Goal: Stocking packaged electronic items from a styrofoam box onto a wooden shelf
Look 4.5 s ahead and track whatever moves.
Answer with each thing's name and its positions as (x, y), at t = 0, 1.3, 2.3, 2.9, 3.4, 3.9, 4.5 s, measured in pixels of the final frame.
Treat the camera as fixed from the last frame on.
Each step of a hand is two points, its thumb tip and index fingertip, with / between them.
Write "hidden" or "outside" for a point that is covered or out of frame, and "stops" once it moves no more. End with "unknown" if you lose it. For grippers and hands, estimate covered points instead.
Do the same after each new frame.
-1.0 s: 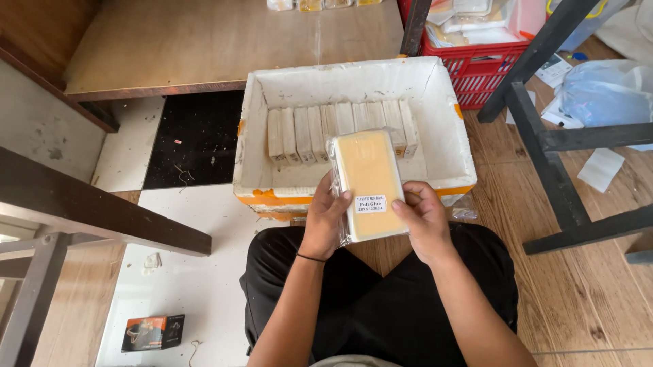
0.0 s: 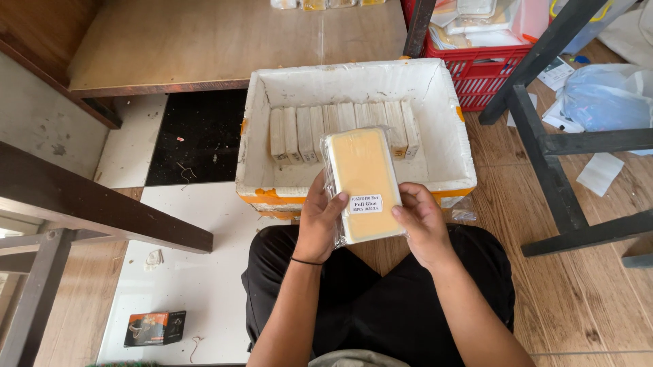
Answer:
yellow plastic-wrapped screen protector pack: (365, 186) (374, 213) (337, 192) (329, 180) (334, 179) (323, 182) (308, 180)
left hand: (343, 195)/(330, 167) (328, 216)/(333, 203) (297, 213)/(303, 196) (345, 225)/(334, 198) (344, 233)/(328, 193) (310, 211)/(293, 184) (292, 211)/(273, 185)
right hand: (395, 208)/(398, 189) (417, 177)/(408, 171) (401, 181)/(392, 169) (377, 191)/(374, 177) (360, 194)/(369, 174) (349, 198)/(356, 171) (338, 201)/(343, 173)

